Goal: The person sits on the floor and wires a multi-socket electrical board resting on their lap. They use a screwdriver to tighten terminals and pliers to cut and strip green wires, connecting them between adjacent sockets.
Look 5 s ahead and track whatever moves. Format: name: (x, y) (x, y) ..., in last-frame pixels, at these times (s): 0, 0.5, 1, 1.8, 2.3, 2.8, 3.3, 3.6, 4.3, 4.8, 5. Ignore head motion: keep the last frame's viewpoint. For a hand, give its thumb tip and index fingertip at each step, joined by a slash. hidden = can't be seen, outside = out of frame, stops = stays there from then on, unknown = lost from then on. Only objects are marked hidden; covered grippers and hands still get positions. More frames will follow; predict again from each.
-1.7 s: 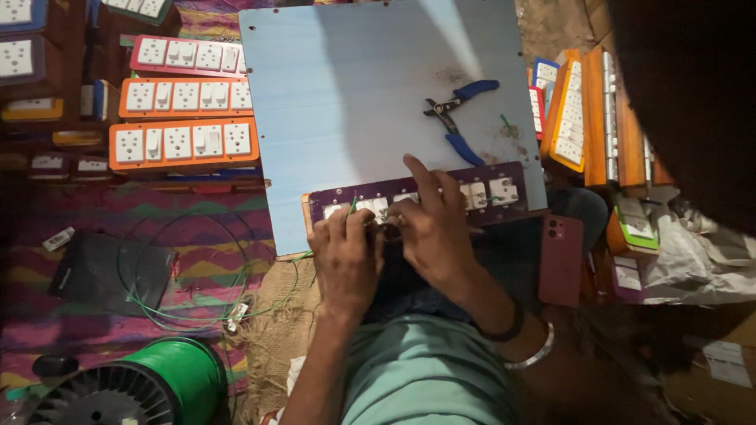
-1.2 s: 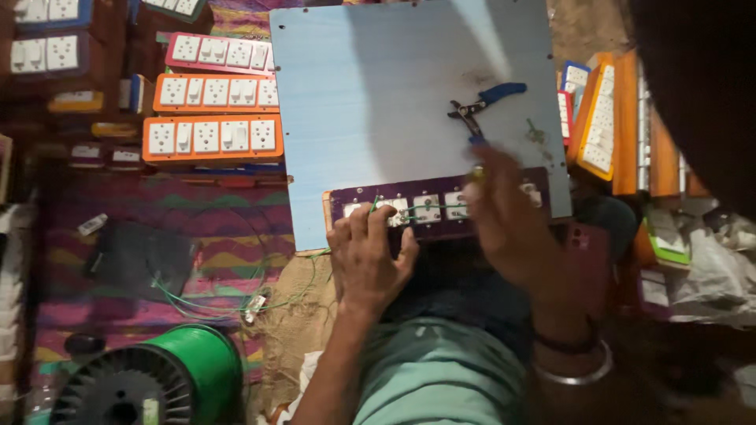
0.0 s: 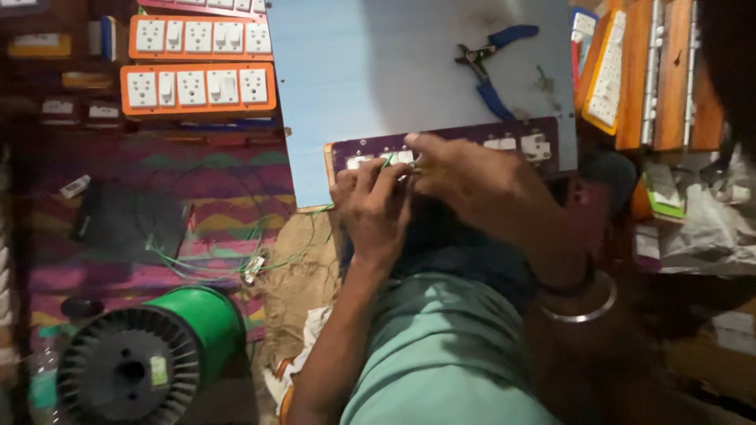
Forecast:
short green wire piece: (387, 162) (387, 163) (392, 165) (380, 153) (376, 153) (390, 163) (394, 173) (391, 174) (388, 181) (392, 168) (386, 164)
left hand: (409, 182)/(404, 170) (413, 182)/(405, 174) (420, 184)/(412, 170) (404, 172)/(395, 165) (403, 170)/(394, 162) (412, 186)/(404, 173) (415, 196)/(407, 182) (416, 198)/(407, 185) (414, 202)/(404, 184) (415, 183)/(406, 173) (413, 183)/(404, 173)
right hand: (429, 184)/(415, 136) (428, 187)/(400, 145) (419, 171)/(403, 103) (422, 168)/(413, 114) (403, 159)/(402, 95) (435, 192)/(420, 132) (436, 212)/(421, 155) (437, 202)/(420, 142) (431, 189)/(426, 121) (425, 185)/(423, 135) (427, 163)/(446, 105)

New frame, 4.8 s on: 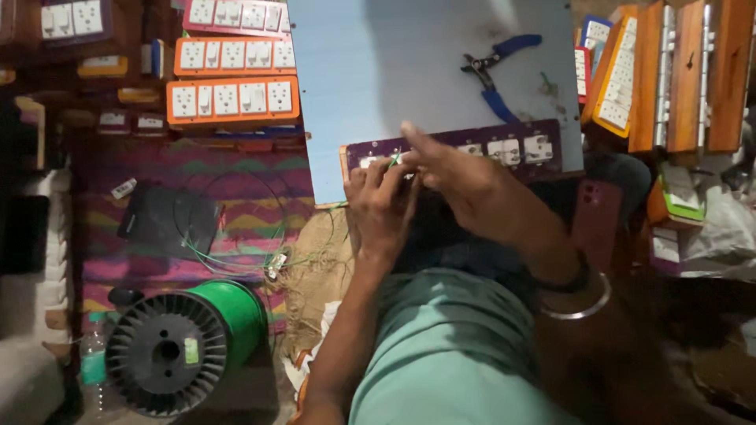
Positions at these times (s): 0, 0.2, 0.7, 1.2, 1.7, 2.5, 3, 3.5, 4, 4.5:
yellow-handled screwdriver: hidden hidden (444, 157) (445, 157) (431, 170) (418, 162) (416, 160) (414, 153) (411, 161) (419, 152)
short green wire piece: (395, 161) (390, 157) (384, 152) (355, 157) (359, 155) hidden hidden hidden hidden hidden
left hand: (417, 175)/(408, 165) (415, 175)/(406, 165) (412, 179)/(400, 159) (403, 176)/(369, 153) (402, 172)/(374, 151) (386, 184)/(385, 171) (394, 183)/(393, 168) (384, 180)/(387, 165) (388, 179)/(389, 160) (387, 179)/(391, 158)
right hand: (418, 172)/(411, 123) (426, 153)/(440, 97) (430, 162)/(433, 138) (441, 158)/(449, 139) (416, 174)/(427, 151) (412, 179)/(411, 139) (407, 182)/(405, 135) (411, 160)/(409, 132) (411, 163)/(402, 136) (419, 153)/(416, 131)

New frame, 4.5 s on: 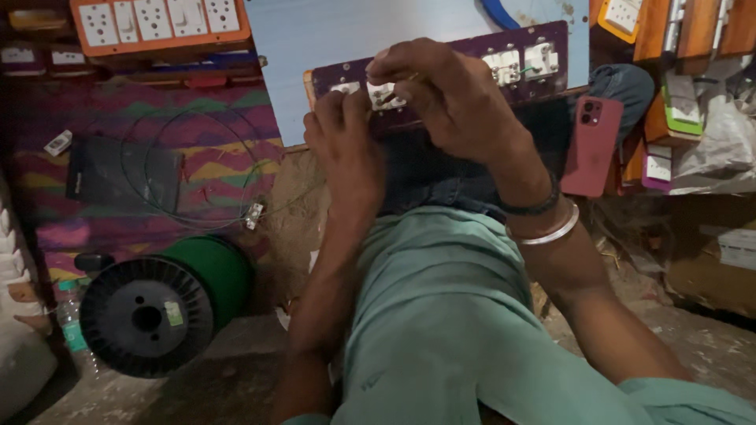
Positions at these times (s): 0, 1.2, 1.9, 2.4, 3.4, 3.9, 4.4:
yellow-handled screwdriver: (399, 85) hidden (387, 87) hidden hidden (378, 95) hidden
left hand: (365, 122)/(366, 95) (381, 109)/(373, 103) (387, 109)/(374, 104) (386, 107)/(374, 104) (386, 111)/(375, 108) (369, 120)/(354, 92) (352, 122)/(344, 110)
right hand: (399, 87)/(394, 56) (379, 95)/(343, 45) (386, 89)/(349, 25) (387, 101)/(350, 39) (393, 93)/(351, 38) (389, 75)/(368, 12) (384, 108)/(337, 70)

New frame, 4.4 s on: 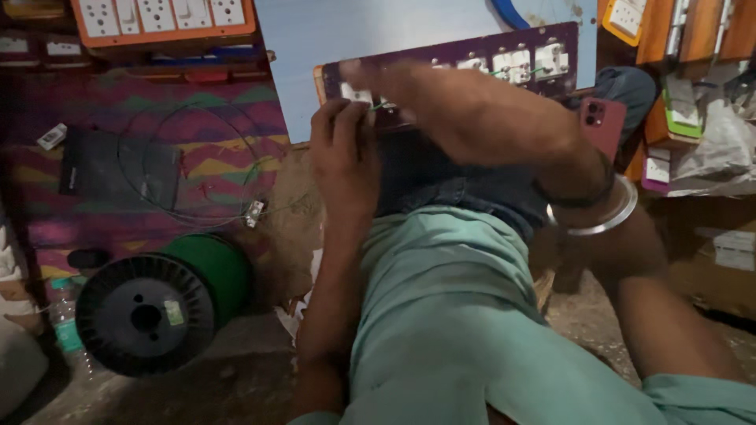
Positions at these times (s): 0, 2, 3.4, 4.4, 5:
blue-handled wire cutter pliers: (508, 12) hidden (411, 175) (452, 144) (442, 133)
short green wire piece: (376, 107) (357, 115) (363, 131) (355, 85) (356, 97)
left hand: (368, 116)/(361, 102) (335, 124)/(337, 104) (363, 147)/(363, 140) (384, 93)/(375, 81) (406, 93)/(398, 78)
right hand: (407, 101)/(365, 58) (526, 5)/outside (402, 188)/(389, 126) (444, 159)/(448, 97) (436, 145)/(441, 93)

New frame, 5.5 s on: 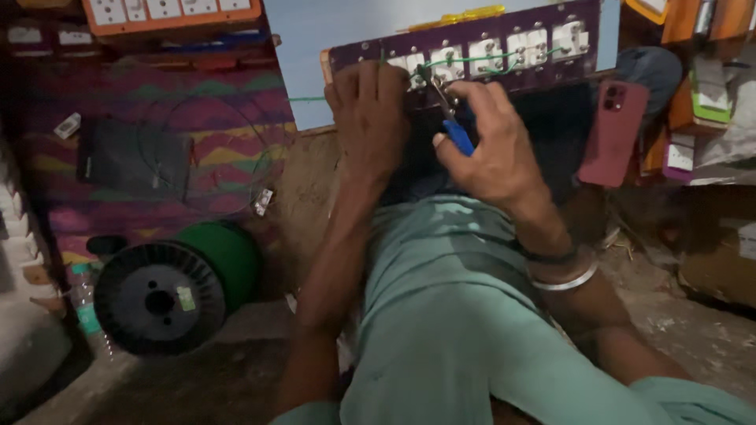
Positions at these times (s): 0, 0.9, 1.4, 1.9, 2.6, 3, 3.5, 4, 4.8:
yellow-handled screwdriver: (455, 19) (455, 19) (480, 13) (528, 2) (341, 75) (320, 92) (310, 94) (373, 98) (462, 103)
blue-handled wire cutter pliers: (454, 122) hidden hidden hidden outside stops
short green wire piece: (354, 90) (311, 89) (307, 95) (295, 105) (287, 117) (290, 116) (288, 113) (313, 101) (291, 114)
left hand: (398, 99)/(400, 82) (366, 98)/(355, 79) (361, 103)/(351, 92) (360, 102)/(340, 88) (354, 96)/(340, 85) (359, 105)/(340, 84) (352, 101)/(338, 89) (352, 104)/(341, 85) (359, 96)/(356, 86)
right hand: (450, 137)/(461, 94) (452, 54)/(457, 23) unknown

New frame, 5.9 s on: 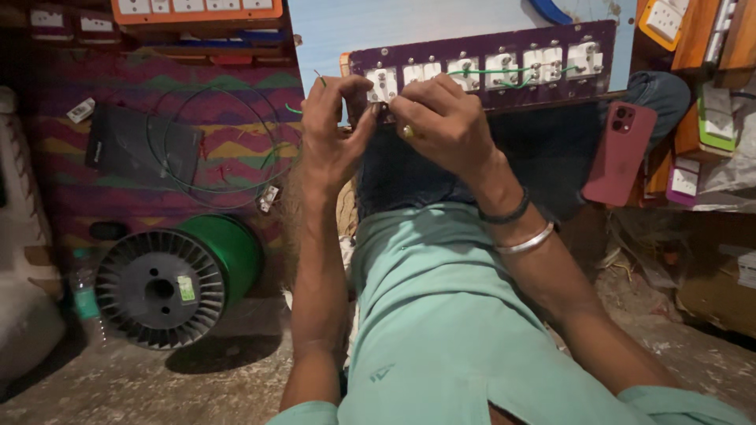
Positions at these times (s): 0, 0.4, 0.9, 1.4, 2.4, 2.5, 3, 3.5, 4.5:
yellow-handled screwdriver: (409, 130) (400, 128) (400, 127) (396, 112) (375, 74) hidden hidden hidden hidden
short green wire piece: (305, 111) (301, 111) (300, 111) (296, 107) (291, 105) (292, 105) (292, 100) (296, 101) (299, 100)
right hand: (397, 112)/(395, 100) (395, 112)/(390, 98) (400, 108)/(382, 95) (392, 113)/(379, 76) (376, 99)/(355, 52) (374, 100)/(335, 47) (362, 97)/(316, 22) (346, 98)/(285, 41) (366, 80)/outside

